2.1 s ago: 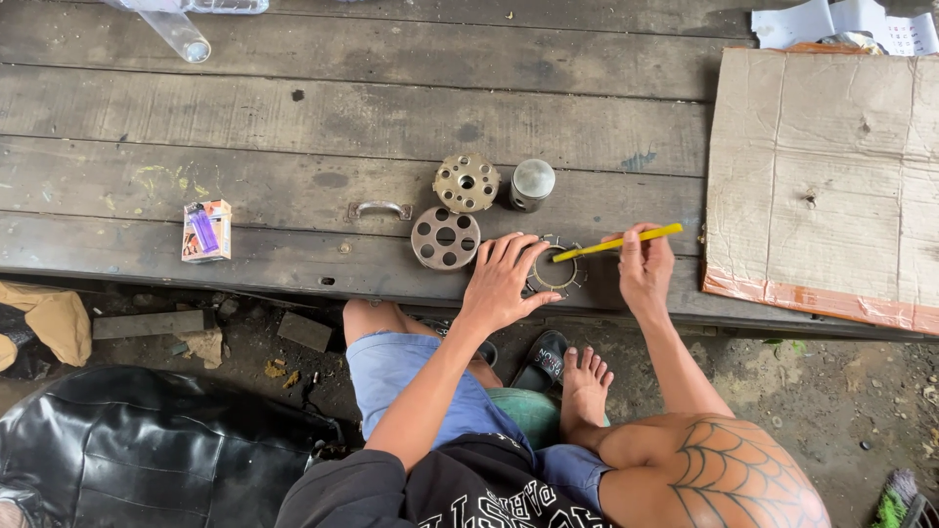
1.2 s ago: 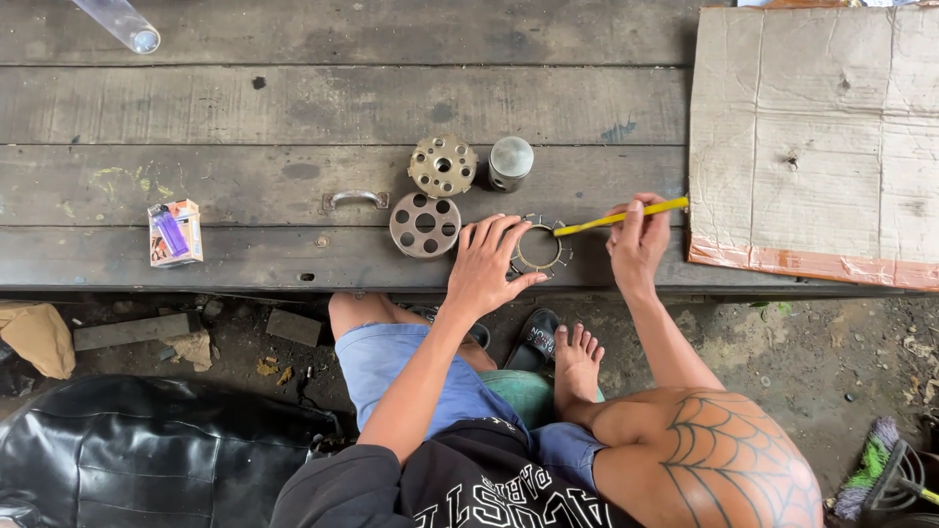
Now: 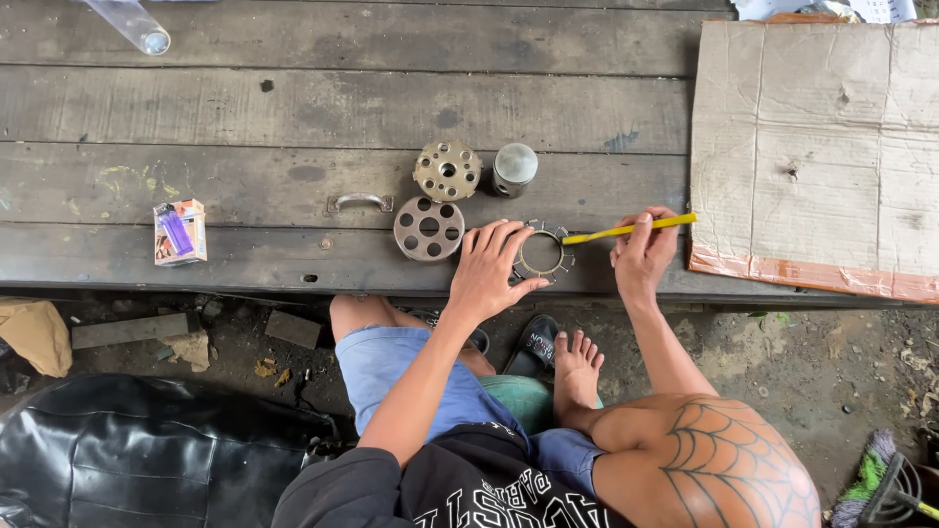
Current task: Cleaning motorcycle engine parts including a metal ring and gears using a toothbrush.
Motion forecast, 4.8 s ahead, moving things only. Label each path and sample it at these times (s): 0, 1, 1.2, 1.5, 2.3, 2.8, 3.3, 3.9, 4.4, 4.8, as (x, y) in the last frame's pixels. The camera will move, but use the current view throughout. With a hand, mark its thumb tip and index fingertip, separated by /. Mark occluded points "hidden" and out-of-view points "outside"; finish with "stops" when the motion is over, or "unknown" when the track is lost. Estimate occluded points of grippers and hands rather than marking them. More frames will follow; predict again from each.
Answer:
yellow toothbrush: (629, 229) (613, 228) (628, 229) (626, 231) (624, 228) (622, 230) (609, 231) (609, 218) (601, 223) (619, 216)
right hand: (646, 217)/(641, 211) (633, 216)/(630, 208) (649, 220)/(646, 210) (650, 218)/(645, 210) (645, 218)/(637, 211) (639, 219)/(633, 213) (626, 221)/(621, 219) (621, 208)/(614, 206) (620, 210)/(610, 199) (635, 208)/(619, 204)

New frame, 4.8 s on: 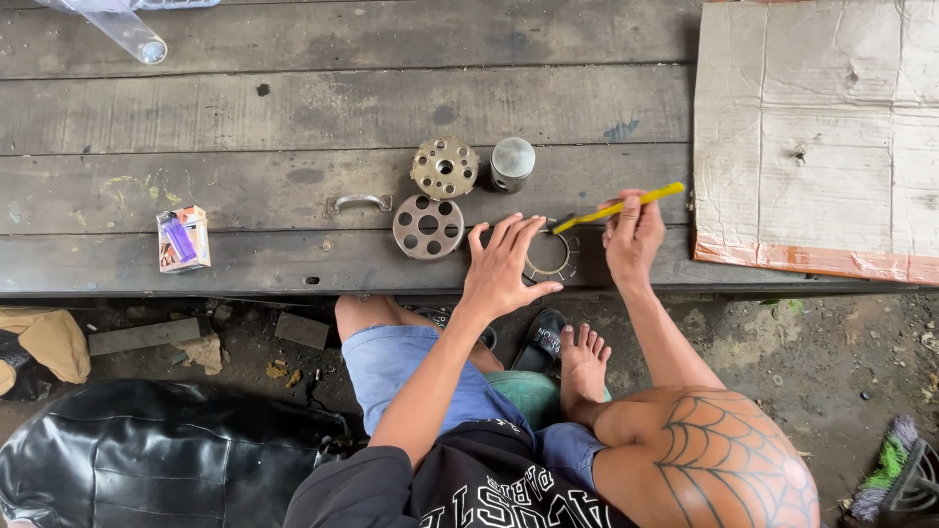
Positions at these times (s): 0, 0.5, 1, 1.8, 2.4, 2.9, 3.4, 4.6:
right hand: (635, 198)/(619, 195) (631, 197)/(616, 200) (630, 198)/(615, 202) (629, 199)/(615, 203) (636, 201)/(621, 204) (640, 200)/(626, 201) (645, 202)/(631, 201) (614, 189)/(604, 185)

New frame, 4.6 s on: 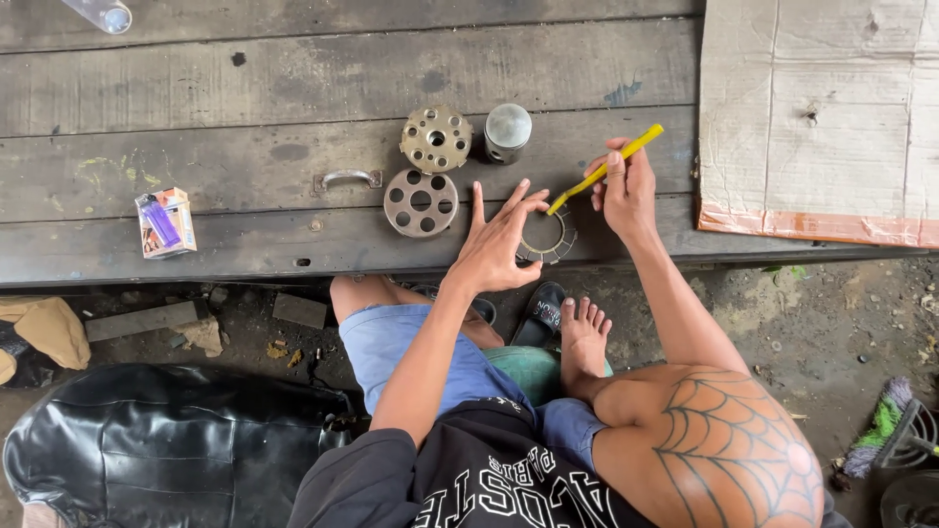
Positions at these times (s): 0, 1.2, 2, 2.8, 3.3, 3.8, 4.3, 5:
yellow toothbrush: (605, 169) (609, 161) (591, 158) (609, 155) (594, 152) (587, 153) (584, 157) (593, 155)
left hand: (537, 267)/(546, 210) (535, 268)/(545, 213) (534, 267)/(544, 212) (559, 263)/(526, 195) (546, 276)/(537, 203) stops
right hand: (617, 153)/(606, 149) (617, 145)/(609, 139) (596, 136)/(588, 139) (621, 138)/(608, 142) (597, 136)/(586, 142) (588, 135)/(580, 143) (582, 140)/(575, 147) (597, 136)/(587, 143)

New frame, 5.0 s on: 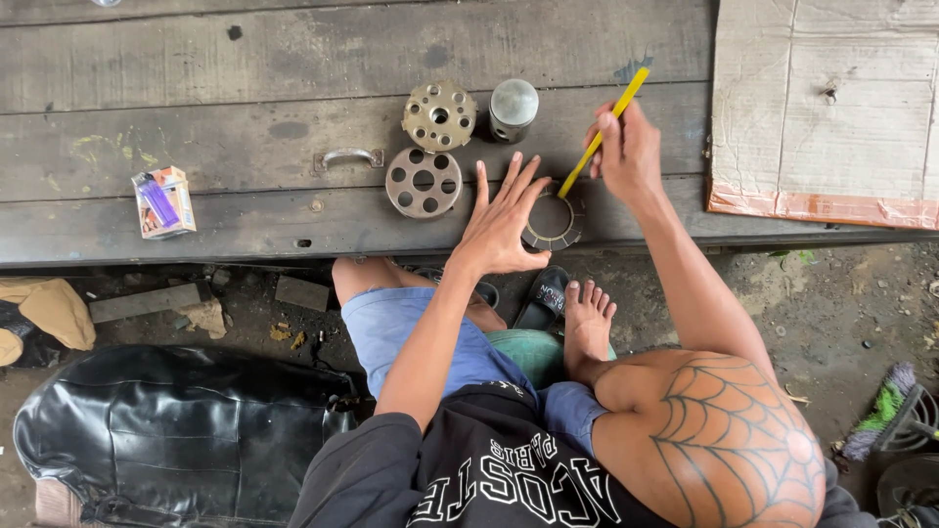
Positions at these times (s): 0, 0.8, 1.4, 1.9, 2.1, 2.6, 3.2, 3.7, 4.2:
yellow toothbrush: (603, 132) (583, 136) (582, 143) (579, 142) (578, 146) (591, 140) (570, 146) (568, 147) (572, 140)
right hand: (608, 112)/(597, 119) (584, 116)/(578, 123) (585, 118)/(581, 132) (578, 119)/(576, 133) (581, 121)/(578, 133) (591, 117)/(586, 131) (572, 122)/(567, 131) stops

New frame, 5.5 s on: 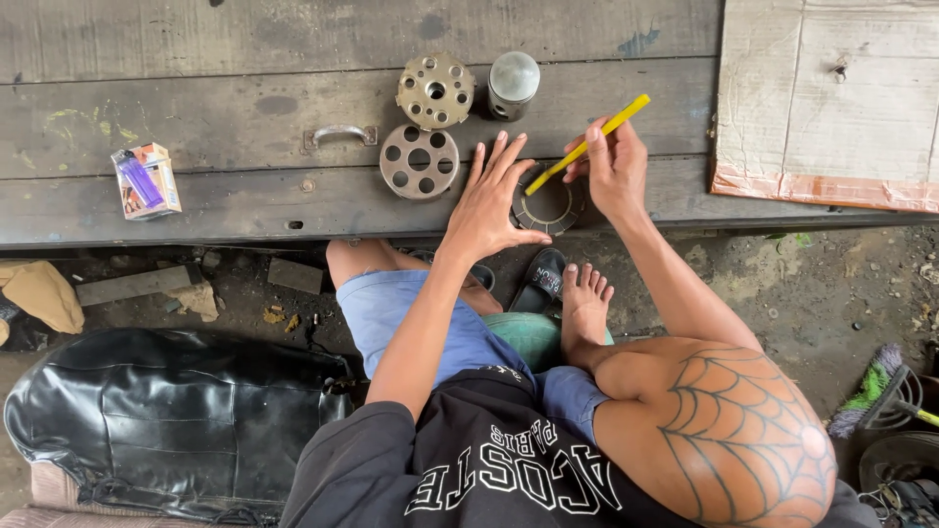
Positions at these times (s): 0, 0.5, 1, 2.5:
yellow toothbrush: (587, 144) (592, 138) (577, 138) (616, 154)
toothed metal ring: (547, 199) (547, 200) (546, 200) (543, 180)
left hand: (553, 247)/(532, 164) (551, 247)/(533, 164) (551, 249)/(532, 165) (564, 221)/(515, 156)
right hand: (600, 126)/(591, 130) (601, 122)/(593, 127) (583, 123)/(576, 126) (629, 134)/(623, 135)

